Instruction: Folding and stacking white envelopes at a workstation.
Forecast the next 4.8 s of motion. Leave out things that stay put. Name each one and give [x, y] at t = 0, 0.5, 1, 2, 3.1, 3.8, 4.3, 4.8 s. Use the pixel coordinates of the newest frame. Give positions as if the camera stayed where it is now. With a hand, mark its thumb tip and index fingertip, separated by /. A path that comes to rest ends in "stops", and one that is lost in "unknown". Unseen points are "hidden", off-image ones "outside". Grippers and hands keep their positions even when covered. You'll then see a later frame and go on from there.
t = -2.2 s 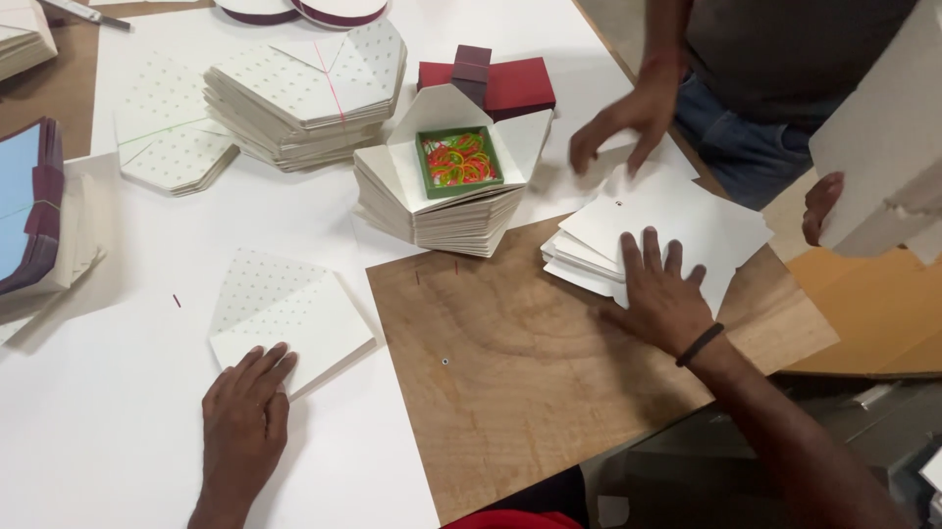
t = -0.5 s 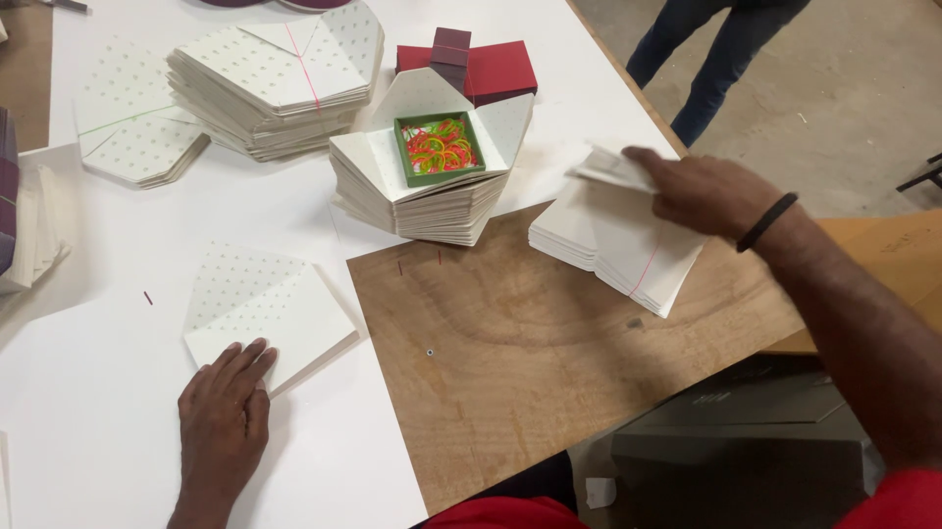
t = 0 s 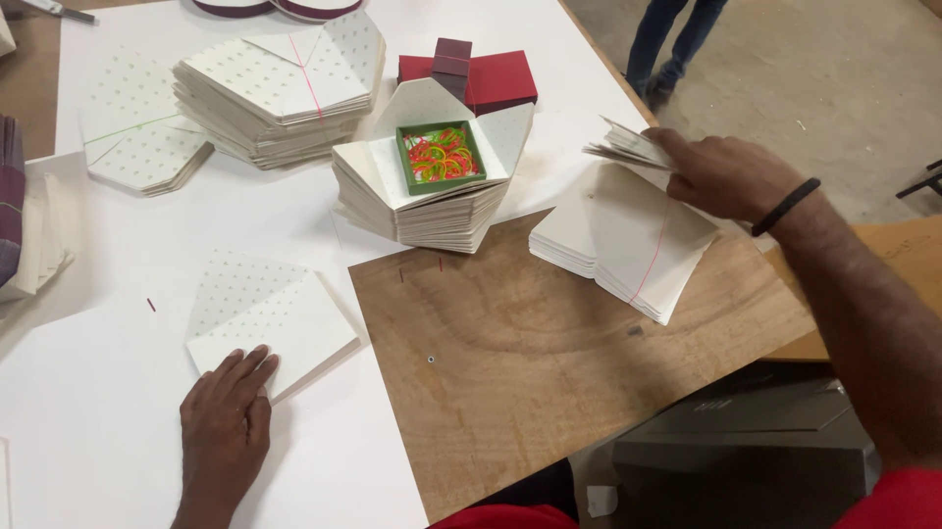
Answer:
loose bunch of flat white envelope blanks: [633, 150] [649, 208] [631, 222] stops
left hand: [259, 392]/[273, 360] [255, 389]/[266, 357] [260, 389]/[271, 357] [249, 396]/[259, 359] [258, 393]/[264, 362] [288, 377]/[304, 340] [269, 392]/[280, 366] [249, 415]/[264, 381]
right hand: [674, 181]/[656, 133] [589, 245]/[580, 199] [604, 218]/[635, 174] [305, 361]/[275, 322] [166, 326]/[137, 306] [687, 186]/[734, 158] [744, 479]/[729, 458] [685, 206]/[701, 188]

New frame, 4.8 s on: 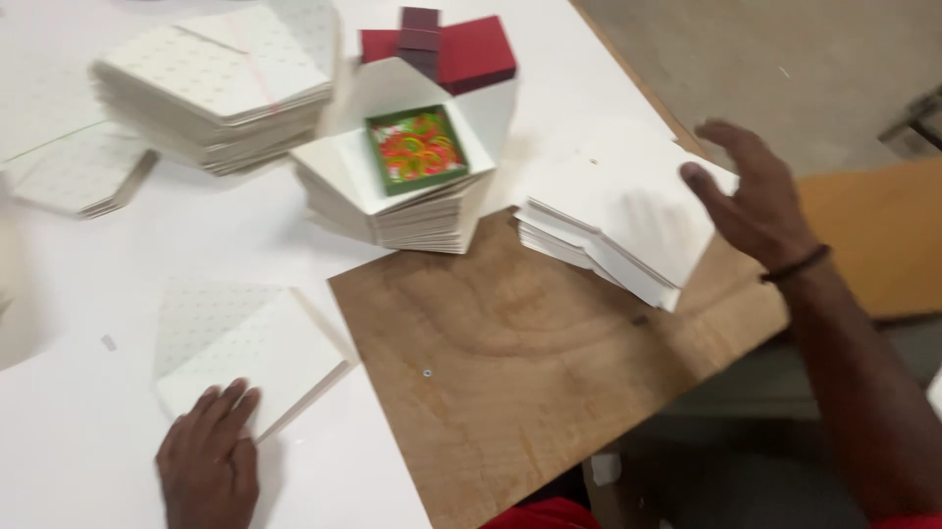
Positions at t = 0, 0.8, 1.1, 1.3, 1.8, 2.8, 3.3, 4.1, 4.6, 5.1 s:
bunch of white envelope blanks with raised flaps: [412, 144] [412, 144] [409, 147] [407, 143] [429, 129] [441, 132] [388, 137] stops
green tray of rubber bands: [417, 148] [417, 148] [417, 148] [417, 148] [425, 137] [439, 138] [388, 142] stops
small bundle of maroon strips: [419, 37] [419, 37] [419, 37] [419, 37] [419, 37] [419, 37] [419, 37] [462, 7] [645, 176] [585, 193]
left hand: [239, 435]/[250, 397] [239, 439]/[249, 400] [242, 439]/[250, 399] [239, 437]/[248, 398] [240, 436]/[249, 396] [240, 429]/[251, 391] [237, 438]/[246, 402] [226, 461]/[240, 421] [244, 434]/[253, 398] [215, 419]/[222, 379]
right hand: [687, 170]/[702, 147] [405, 116]/[407, 75] [396, 93]/[404, 72] [395, 90]/[400, 65] [431, 48]/[433, 31] [455, 80]/[456, 63] outside [474, 51]/outside [624, 214]/[648, 142] [391, 348]/[349, 307]

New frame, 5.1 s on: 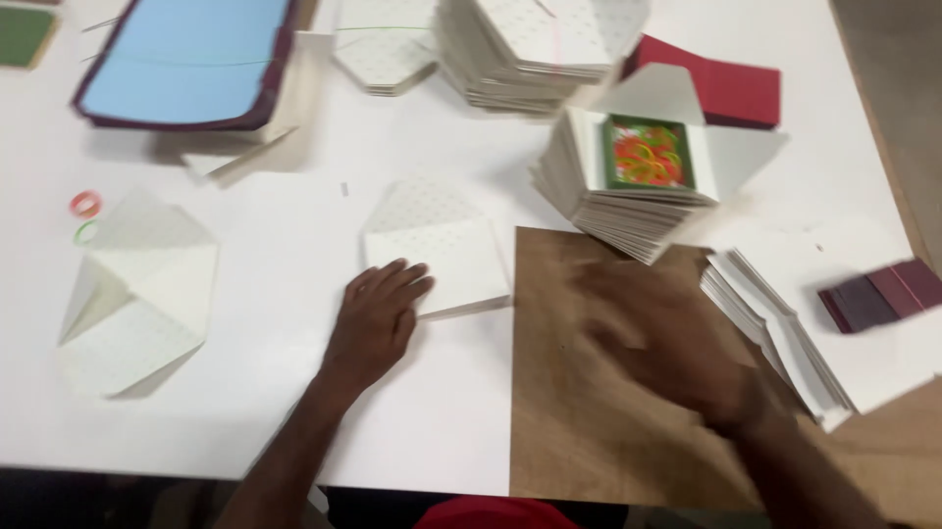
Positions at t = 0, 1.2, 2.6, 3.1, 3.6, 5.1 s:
white envelope with dotted lining: [140, 294] [426, 201] [453, 261] [452, 251] [449, 256] [446, 273]
left hand: [407, 307]/[427, 281] [433, 306]/[428, 275] [431, 333]/[414, 282] [435, 304]/[436, 259] [438, 317]/[456, 270] [421, 308]/[390, 260]
right hand: [588, 335]/[576, 283] [460, 141]/[475, 142] [528, 310]/[490, 266] [484, 280]/[501, 259] [507, 291]/[539, 287] [473, 293]/[501, 236]

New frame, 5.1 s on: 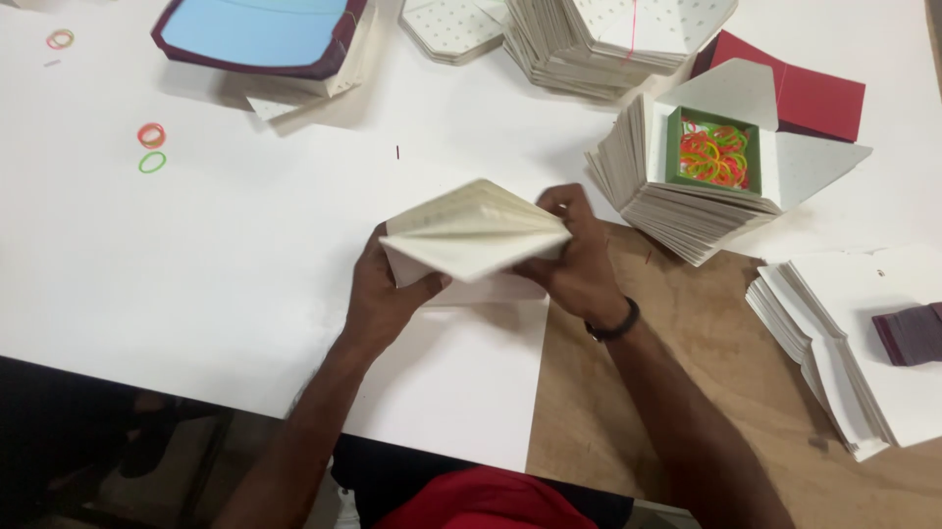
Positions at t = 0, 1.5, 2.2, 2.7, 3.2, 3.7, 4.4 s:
left hand: [446, 275]/[420, 224] [444, 309]/[461, 269] [421, 344]/[419, 310] [466, 335]/[460, 283] [454, 347]/[454, 287] [442, 359]/[441, 297] [470, 317]/[471, 273]
right hand: [499, 266]/[535, 212] [510, 342]/[507, 277] [478, 336]/[479, 272] [514, 339]/[510, 277] [467, 335]/[469, 264] [493, 356]/[498, 281] [514, 308]/[516, 285]

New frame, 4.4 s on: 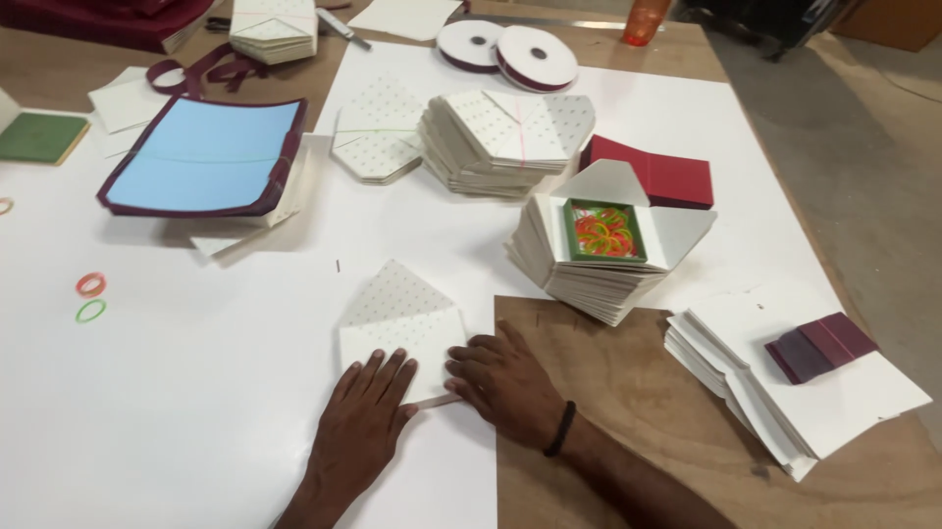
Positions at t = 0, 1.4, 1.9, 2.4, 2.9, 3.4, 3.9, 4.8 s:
right hand: [453, 389]/[453, 366] [451, 353]/[457, 348] [451, 353]/[458, 348] [453, 368]/[451, 346] [447, 403]/[428, 350] [396, 419]/[382, 397] [254, 450]/[250, 459] [242, 477]/[247, 461]

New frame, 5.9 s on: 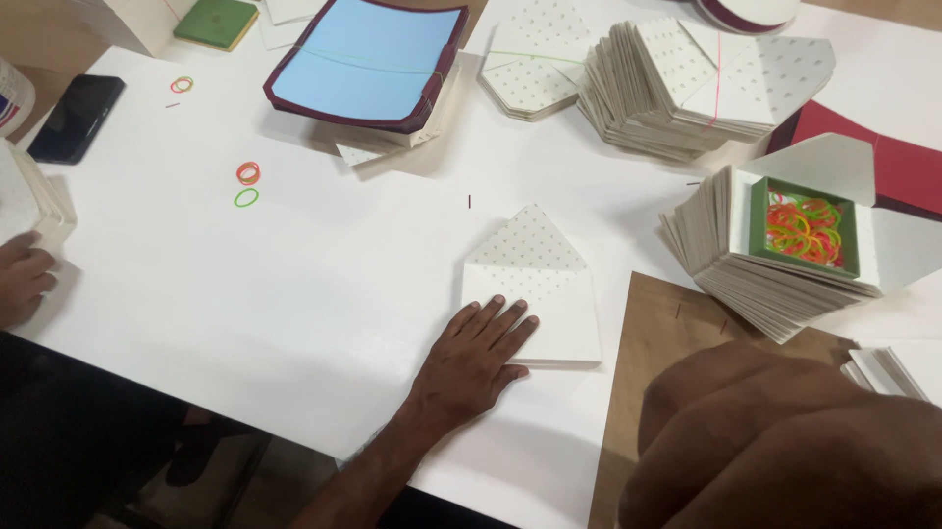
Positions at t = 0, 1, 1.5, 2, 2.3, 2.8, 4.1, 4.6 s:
white envelope with dotted lining: hidden [216, 269] [216, 269] [216, 269] [230, 267] [548, 291] [538, 283] [538, 282]
left hand: [529, 376]/[533, 320] [529, 377]/[533, 320] [524, 376]/[531, 320] [523, 366]/[522, 331] [518, 376]/[523, 319] [518, 358]/[525, 318] [511, 339]/[500, 308] [493, 335]/[544, 314]
right hand: outside outside outside [318, 247]/[321, 217] [294, 242]/[310, 231] [590, 237]/[596, 236] [580, 343]/[574, 301] [557, 320]/[584, 318]

